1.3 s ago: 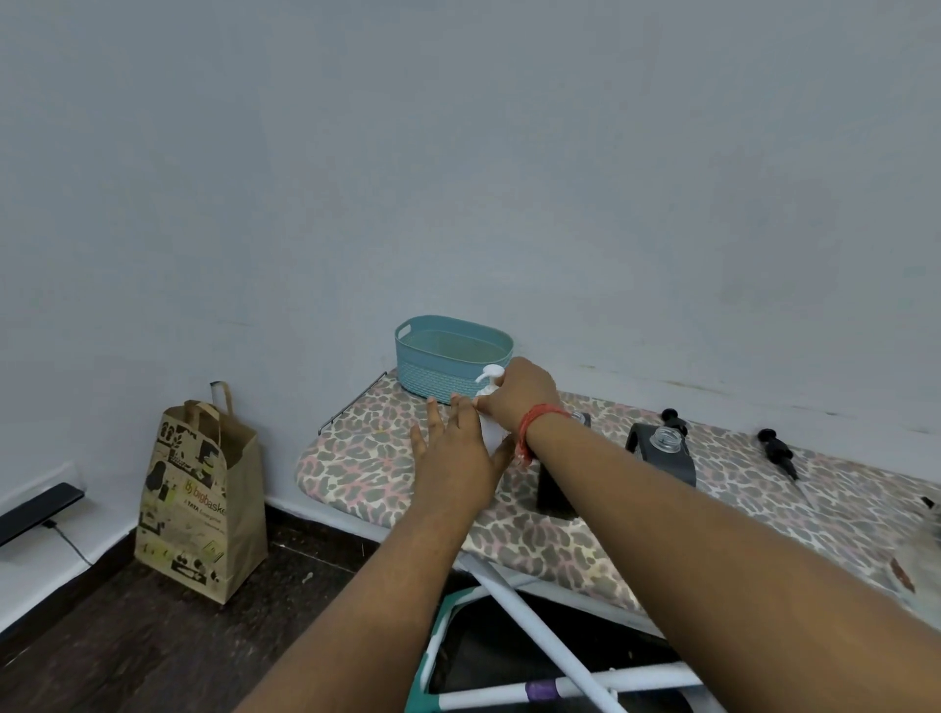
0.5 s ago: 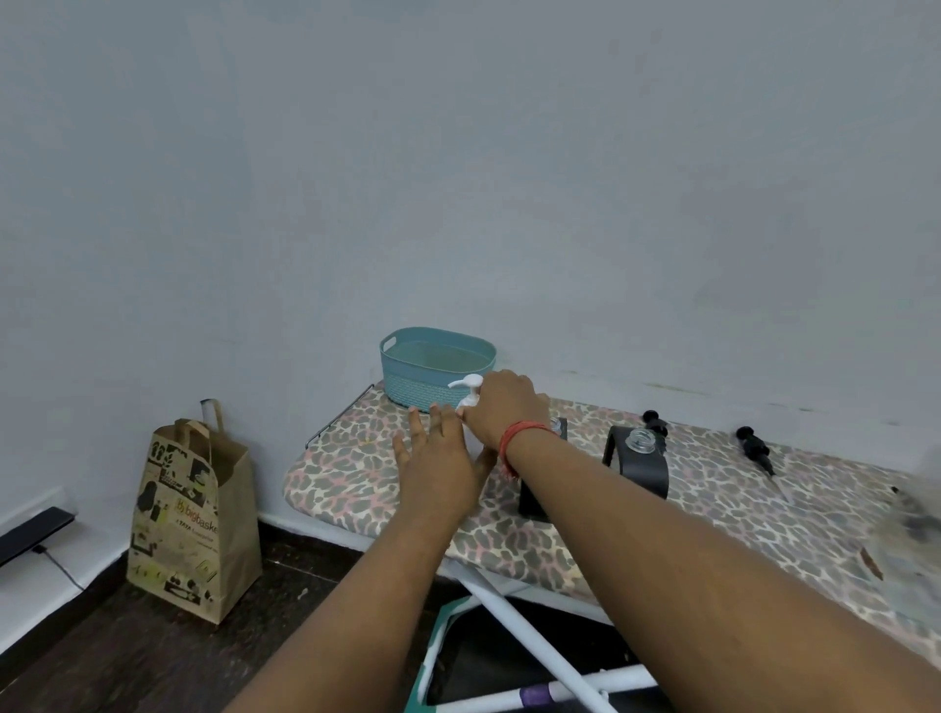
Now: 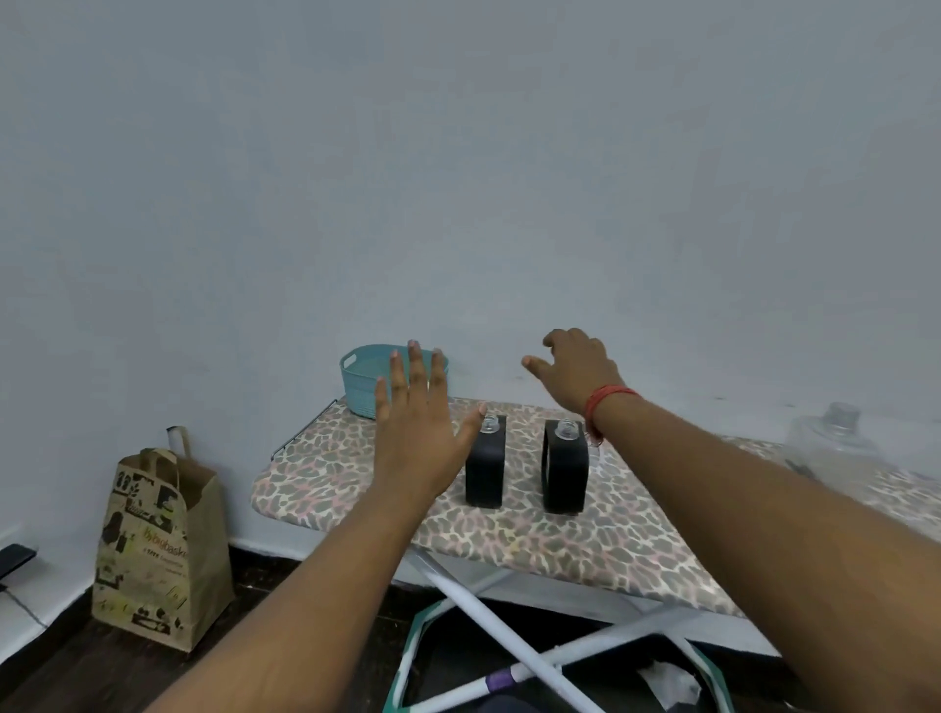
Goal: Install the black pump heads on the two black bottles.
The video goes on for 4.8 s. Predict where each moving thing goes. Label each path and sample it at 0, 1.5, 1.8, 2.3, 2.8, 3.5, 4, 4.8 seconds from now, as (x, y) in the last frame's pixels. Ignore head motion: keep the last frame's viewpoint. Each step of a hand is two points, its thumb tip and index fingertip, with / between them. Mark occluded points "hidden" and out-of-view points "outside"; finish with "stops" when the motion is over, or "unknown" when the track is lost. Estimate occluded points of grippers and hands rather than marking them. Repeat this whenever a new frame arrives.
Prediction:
black pump head: hidden (574, 319) (531, 322) (496, 365) (490, 406) stops
left hand: (478, 403)/(430, 348) (549, 390)/(509, 355) (516, 440)/(469, 403) (508, 456)/(461, 416) (507, 466)/(467, 419) (495, 477)/(464, 418) (515, 470)/(462, 418) (517, 480)/(464, 425)
right hand: (526, 354)/(546, 341) (564, 321)/(579, 313) (521, 328)/(539, 314) (490, 373)/(506, 352) (482, 420)/(488, 405) (477, 420)/(499, 411) (488, 414)/(472, 355) (470, 420)/(489, 363)

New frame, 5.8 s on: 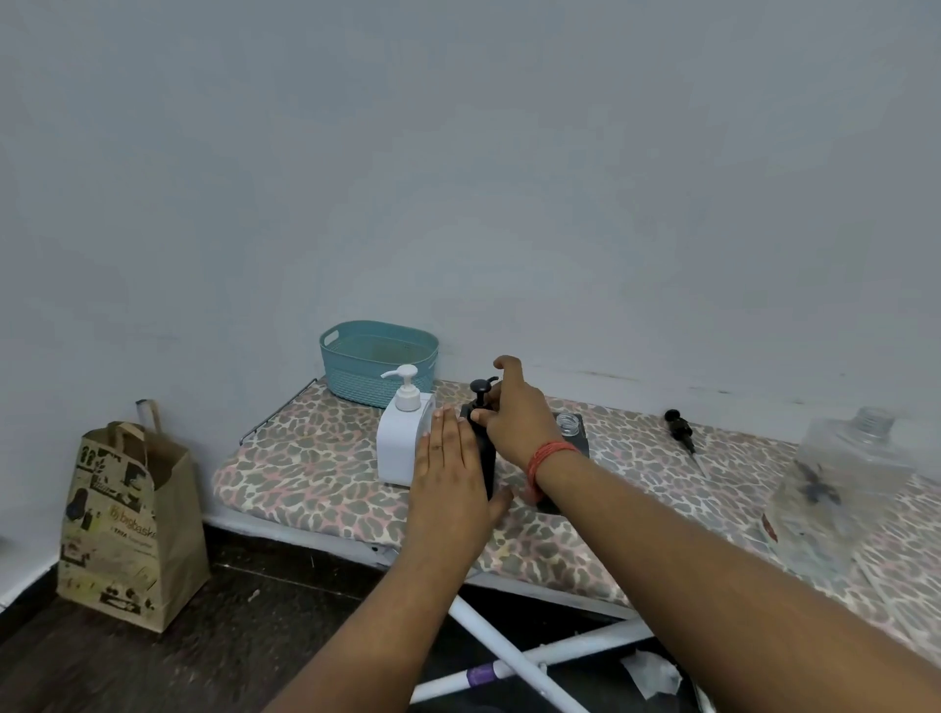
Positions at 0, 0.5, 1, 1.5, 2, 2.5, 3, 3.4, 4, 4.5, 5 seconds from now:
black pump head: (679, 428) (679, 428) (679, 428) (679, 422) (680, 416) (661, 413) (686, 376) (672, 342) (578, 384) (574, 408) (572, 407)
left hand: (510, 485)/(456, 416) (510, 477)/(458, 408) (518, 466)/(455, 401) (674, 481)/(627, 397) (739, 506)/(683, 436) (728, 502)/(675, 442) (740, 528)/(676, 441) (650, 520)/(583, 426) (611, 484)/(557, 424) (605, 500)/(560, 432) (602, 508)/(560, 432)
right hand: (480, 413)/(492, 363) (489, 410)/(495, 381) (527, 399)/(575, 332) (671, 440)/(711, 399) (677, 435)/(681, 421) (677, 424)/(675, 413) (685, 381)/(698, 363) (664, 350)/(664, 340) (574, 400)/(573, 383) (569, 426)/(573, 415) (568, 427)/(572, 405)

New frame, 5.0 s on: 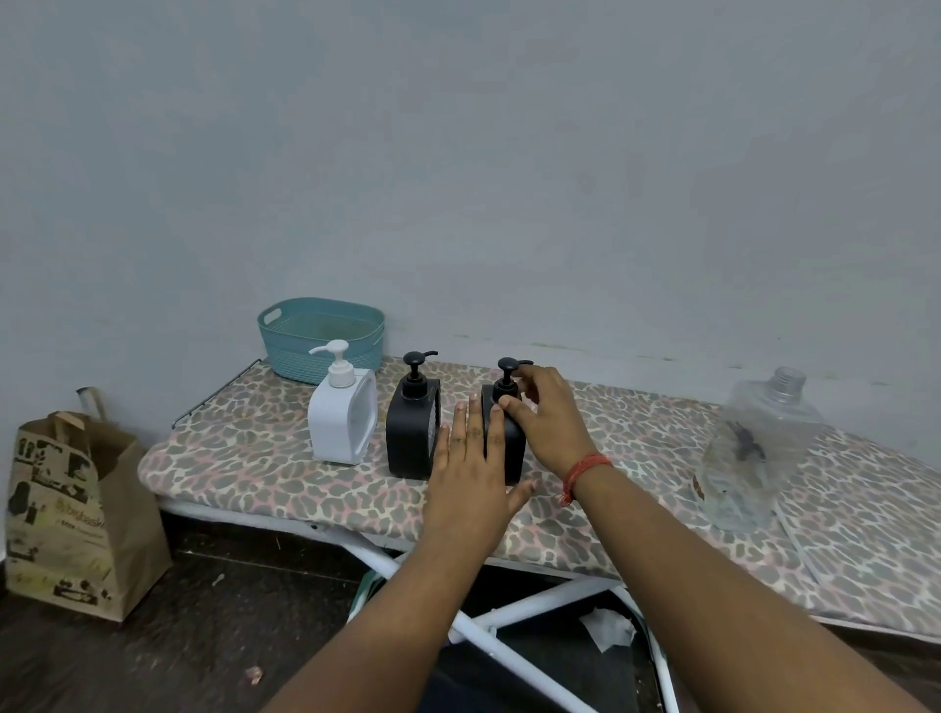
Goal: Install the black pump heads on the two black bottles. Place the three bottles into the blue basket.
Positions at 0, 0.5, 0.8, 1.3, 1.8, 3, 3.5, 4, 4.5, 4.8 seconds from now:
left hand: (535, 475)/(494, 403) (535, 474)/(493, 404) (532, 473)/(487, 406) (533, 478)/(488, 404) (535, 481)/(487, 404) (533, 489)/(484, 411) (532, 480)/(484, 402) (525, 464)/(484, 384) (388, 435)/(338, 374) (313, 417)/(267, 382)
right hand: (503, 398)/(508, 376) (510, 388)/(503, 363) (485, 392)/(489, 376) (492, 393)/(510, 390) (489, 394)/(508, 391) (499, 394)/(499, 392) (489, 386)/(502, 383) (530, 389)/(569, 356) (422, 429)/(460, 348) (339, 428)/(349, 389)

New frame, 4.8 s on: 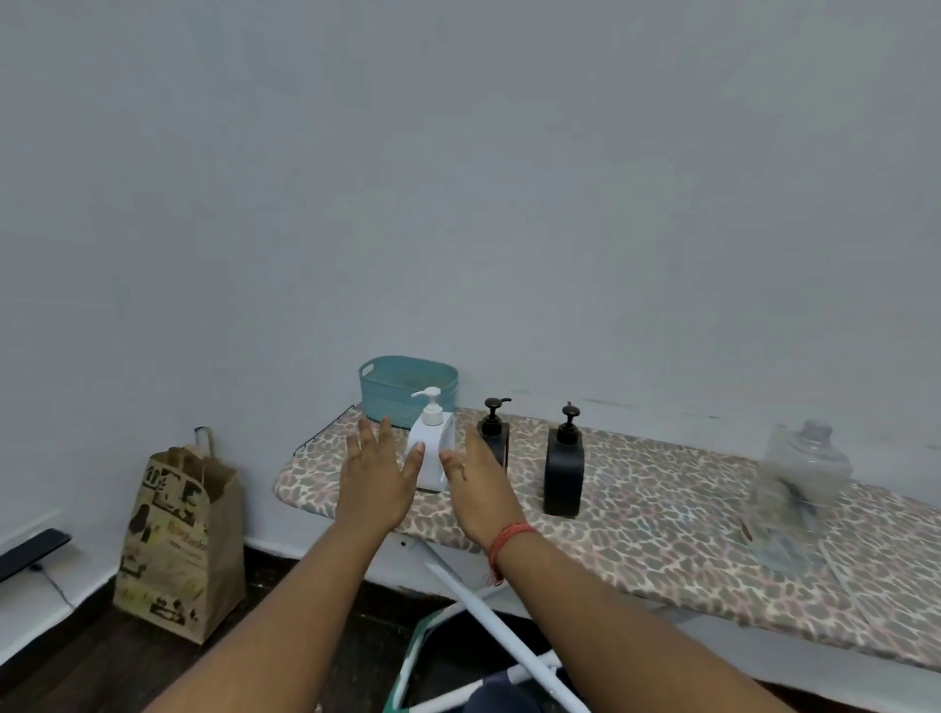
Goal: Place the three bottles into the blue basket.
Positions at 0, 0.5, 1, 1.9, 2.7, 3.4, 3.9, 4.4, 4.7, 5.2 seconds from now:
white pump head: (432, 403) (432, 402) (396, 312) (383, 347) stops
white bottle: (431, 450) (429, 437) (392, 350) (379, 376) stops
black pump head: (493, 413) (493, 413) (493, 413) (493, 413) (493, 413) (491, 411) (491, 413) (447, 312) (419, 322) (407, 354)
black bottle: (496, 445) (496, 445) (496, 445) (496, 445) (496, 445) (487, 461) (487, 460) (437, 351) (410, 359) (406, 377)
left hand: (419, 443)/(382, 416) (418, 438)/(429, 429) (376, 346)/(389, 338) (369, 359)/(369, 365) (401, 366)/(386, 339) (474, 431)/(458, 415) (481, 441)/(493, 425) (438, 339)/(440, 323) (411, 349)/(420, 334) (393, 379)/(397, 383)
right hand: (444, 449)/(449, 422) (419, 454)/(427, 428) (385, 378)/(395, 340) (385, 363)/(396, 362) (450, 326)/(451, 308) (512, 452)/(513, 435) (496, 465)/(482, 444) (439, 350)/(446, 323) (422, 363)/(418, 340) (417, 388)/(416, 369)

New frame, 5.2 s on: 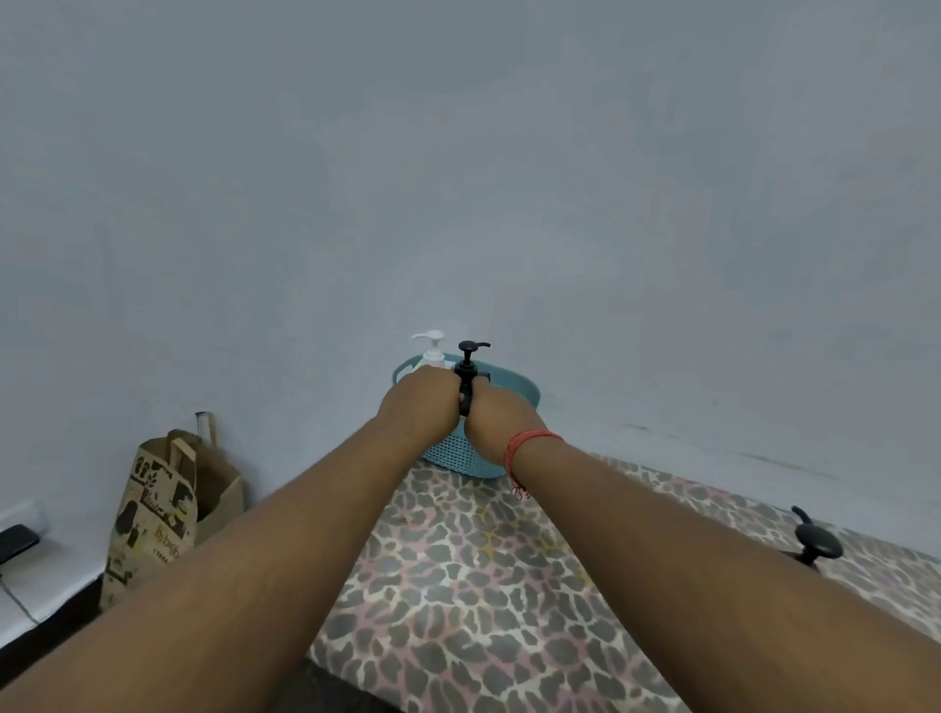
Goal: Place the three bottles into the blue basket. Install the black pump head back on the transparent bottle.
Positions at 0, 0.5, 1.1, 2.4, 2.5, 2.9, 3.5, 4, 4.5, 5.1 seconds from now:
black pump head: (815, 544) (815, 544) (815, 544) (634, 351) (594, 312) (532, 318) (504, 366) stops
black bottle: (772, 627) (772, 627) (772, 627) (609, 416) (572, 377) (516, 371) (504, 401) stops
left hand: (444, 396)/(449, 400) (472, 415)/(462, 378) (731, 569)/(650, 451) (617, 398)/(626, 404) (581, 352)/(586, 356) (511, 351)/(518, 359) (495, 409)/(491, 418) (604, 514)/(574, 435) outside outside
right hand: (480, 416)/(480, 382) (493, 421)/(507, 367) (904, 536)/(931, 429) (608, 470)/(652, 376) (579, 424)/(609, 334) (522, 392)/(538, 332) (508, 424)/(519, 385) (663, 552)/(692, 477) outside outside

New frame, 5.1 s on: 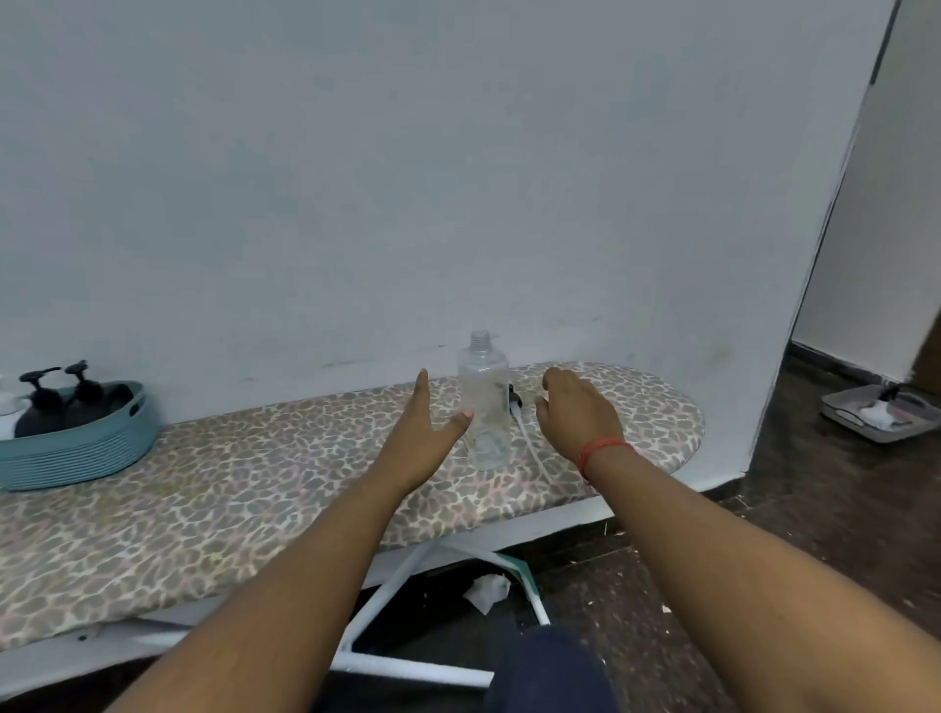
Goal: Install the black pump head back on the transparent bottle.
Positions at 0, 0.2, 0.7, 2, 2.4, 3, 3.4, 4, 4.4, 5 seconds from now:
transparent bottle: (484, 401) (484, 401) (486, 399) (318, 437) (317, 437) (310, 441) (308, 442) (306, 445) stops
black pump head with long tube: (513, 397) (513, 397) hidden (430, 247) (315, 312) (306, 347) (301, 350) (292, 352) (281, 352) (278, 358)
left hand: (473, 408)/(425, 366) (496, 395)/(442, 355) (504, 396)/(463, 357) (330, 432)/(301, 384) (329, 430)/(296, 383) (321, 433)/(284, 387) (324, 429)/(284, 383) (320, 431)/(276, 389) (314, 431)/(277, 388) (312, 436)/(277, 392)
right hand: (540, 397)/(549, 387) (519, 392)/(530, 385) (498, 403)/(506, 405) (420, 247)/(433, 254) (308, 328)/(316, 311) (305, 361)/(307, 350) (285, 373)/(309, 346) (276, 374)/(304, 342) (275, 371)/(284, 353) (287, 370)/(276, 353)

